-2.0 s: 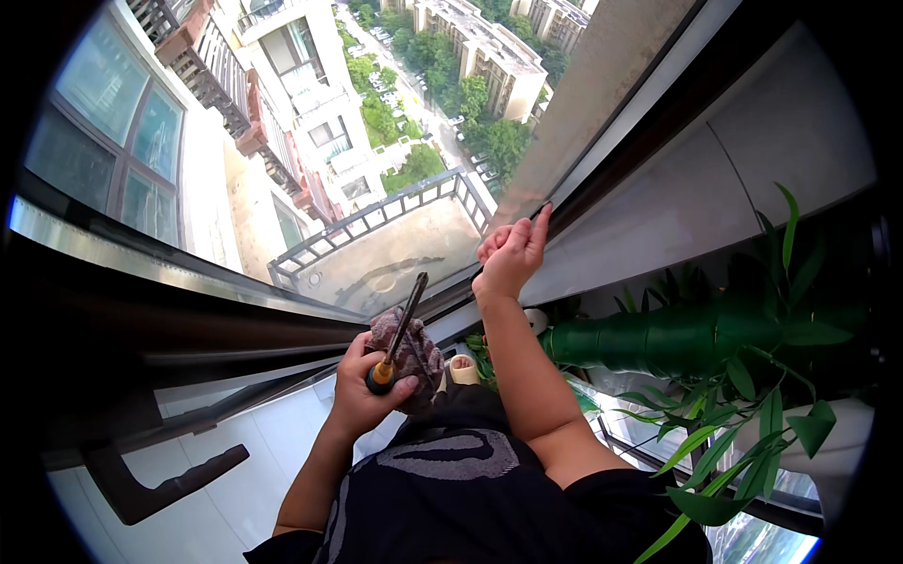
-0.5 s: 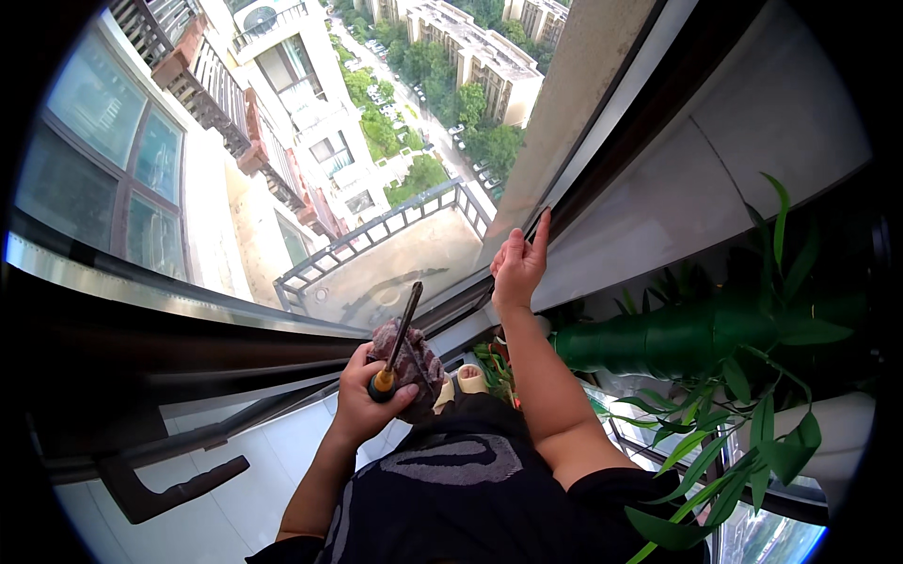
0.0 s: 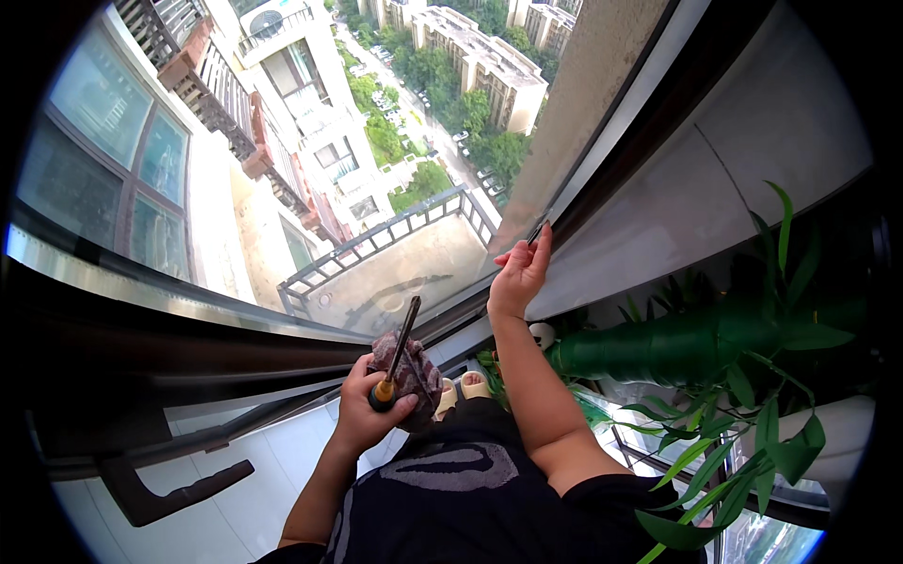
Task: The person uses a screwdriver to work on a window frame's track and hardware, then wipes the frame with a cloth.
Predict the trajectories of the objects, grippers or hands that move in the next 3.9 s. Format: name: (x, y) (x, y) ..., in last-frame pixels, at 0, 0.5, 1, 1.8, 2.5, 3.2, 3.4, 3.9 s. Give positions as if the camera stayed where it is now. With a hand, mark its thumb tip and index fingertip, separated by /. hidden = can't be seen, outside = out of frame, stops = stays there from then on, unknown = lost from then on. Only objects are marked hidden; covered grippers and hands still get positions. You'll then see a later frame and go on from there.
black and yellow handled screwdriver: (394, 365) (381, 369) (381, 363) (388, 366) (407, 361) (392, 338) (367, 339) (402, 336)
brown patterned cloth: (412, 376) (403, 379) (403, 375) (409, 377) (423, 364) (546, 228) (506, 275) (529, 252)
thin black hand tool: (531, 241) (530, 237) (534, 235) (533, 239) (531, 270) hidden hidden hidden
left hand: (413, 403)/(402, 388) (404, 405)/(392, 391) (405, 400)/(391, 388) (410, 402)/(399, 385) (422, 396)/(415, 377) (436, 378)/(422, 379) (415, 377)/(403, 378) (435, 371)/(420, 370)
right hand: (519, 243)/(547, 224) (518, 242)/(541, 223) (521, 242)/(543, 224) (520, 242)/(541, 223) (528, 264)/(544, 241) (542, 221)/(581, 213) (527, 248)/(543, 249) (554, 221)/(573, 225)

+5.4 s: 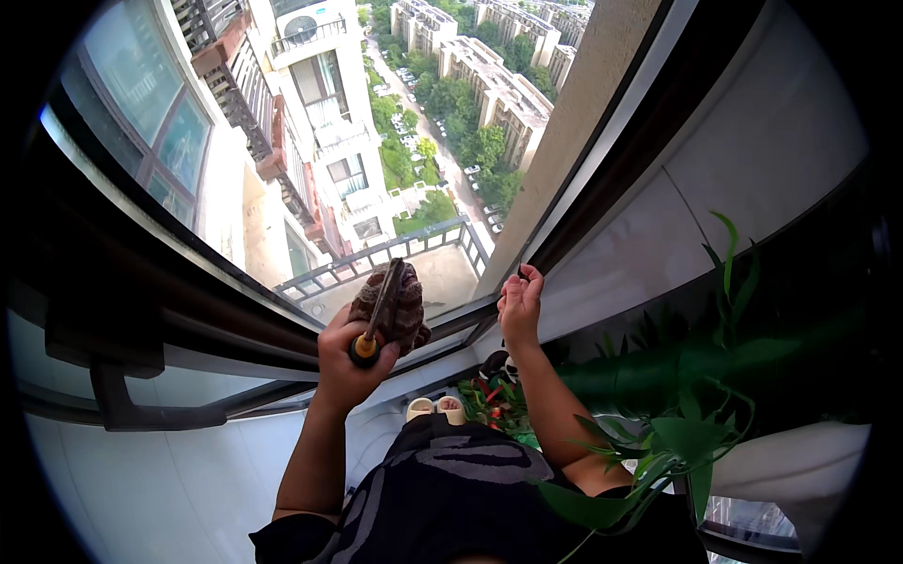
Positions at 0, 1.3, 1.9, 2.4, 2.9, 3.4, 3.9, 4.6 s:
black and yellow handled screwdriver: (374, 321) (337, 352) (336, 349) (336, 349) (338, 350) (338, 328) (352, 334) (344, 326)
brown patterned cloth: (395, 306) (381, 320) stops
left hand: (392, 350)/(379, 346) (365, 360)/(351, 351) (364, 358)/(352, 347) (363, 358)/(353, 347) (365, 359)/(353, 348) (366, 352)/(353, 345) stops
right hand: (509, 277)/(518, 262) (503, 272)/(522, 255) (508, 271)/(525, 256) (516, 265)/(534, 252) (506, 270)/(521, 254) stops

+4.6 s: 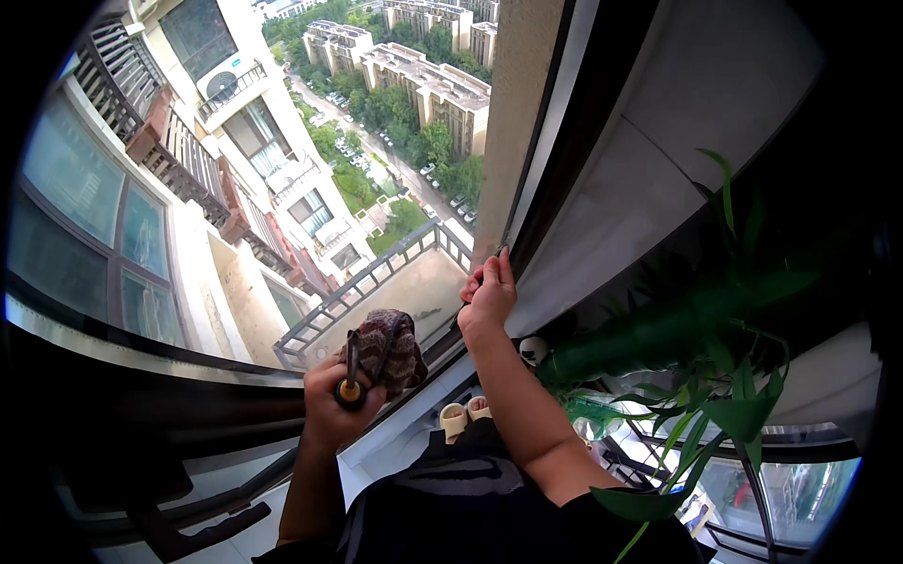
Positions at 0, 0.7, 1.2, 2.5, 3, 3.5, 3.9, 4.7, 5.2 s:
black and yellow handled screwdriver: (351, 375) (362, 393) (361, 396) (360, 388) (359, 392) (362, 401) (358, 405) (347, 401) (348, 389)
thin black hand tool: (493, 267) (494, 270) (497, 262) (498, 259) (493, 265) (497, 262) (491, 266) (496, 259) (520, 264)

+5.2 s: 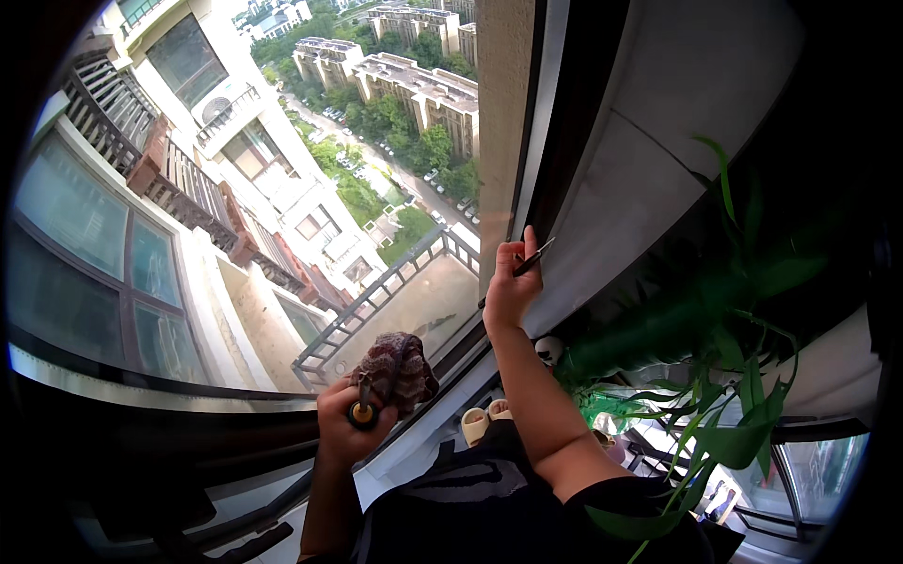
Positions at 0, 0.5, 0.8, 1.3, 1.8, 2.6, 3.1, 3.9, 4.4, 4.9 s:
thin black hand tool: (523, 266) (496, 293) (515, 265) (503, 266) (503, 261) (498, 264) (497, 265) (492, 282) (496, 267) (497, 267)
right hand: (509, 245)/(526, 228) (497, 286)/(502, 255) (511, 270)/(514, 256) (496, 276)/(505, 254) (496, 264)/(509, 244) (485, 269)/(501, 247) (488, 269)/(504, 246) (493, 267)/(505, 246) (487, 273)/(503, 250) (488, 274)/(501, 249)

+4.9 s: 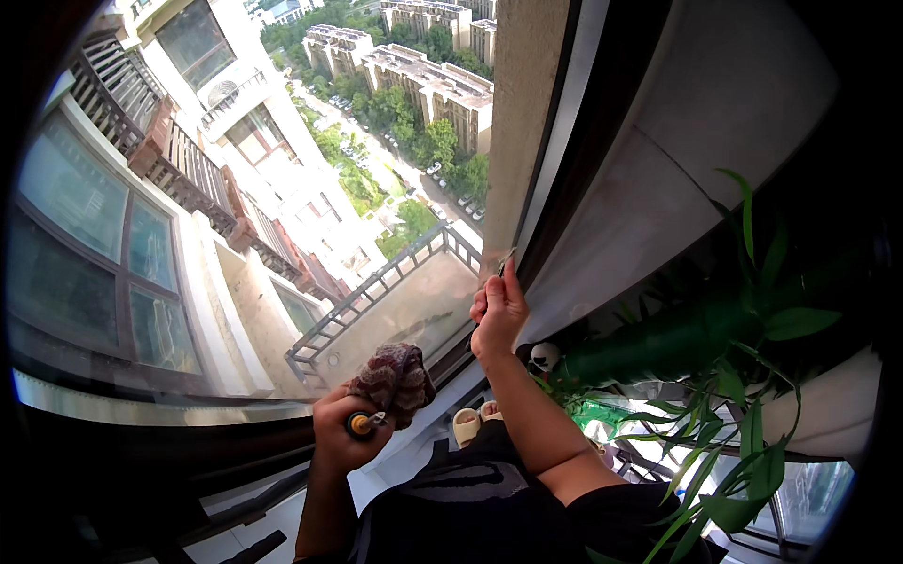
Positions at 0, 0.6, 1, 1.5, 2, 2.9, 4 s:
black and yellow handled screwdriver: (369, 419) (367, 414) (361, 402) (374, 385) (387, 403) (387, 412) (382, 418)
thin black hand tool: (499, 274) (490, 288) (483, 295) (496, 273) stops

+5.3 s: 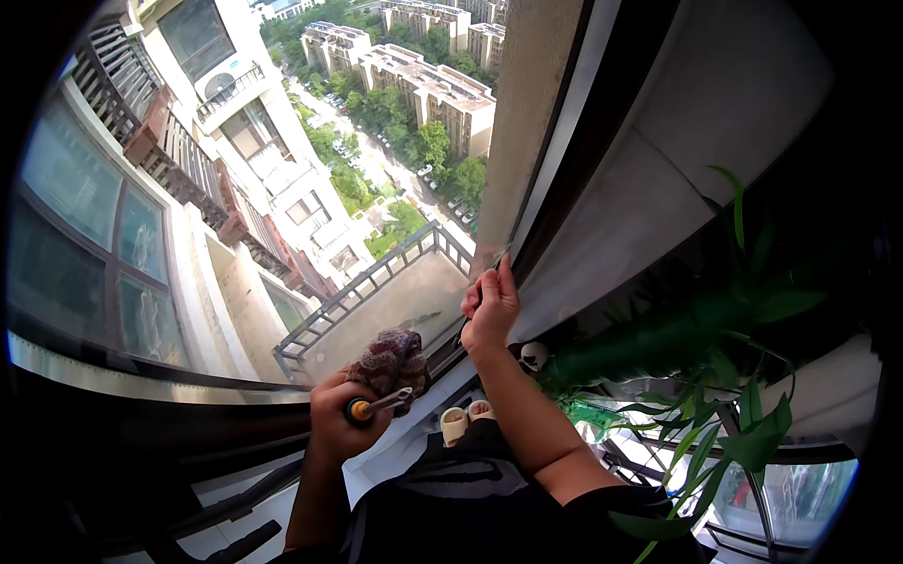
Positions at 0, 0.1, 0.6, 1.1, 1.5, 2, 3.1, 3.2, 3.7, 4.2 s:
thin black hand tool: (484, 285) (483, 288) (485, 286) (484, 284) (490, 291) (491, 289) (493, 272) (492, 272) (500, 268) (500, 267)

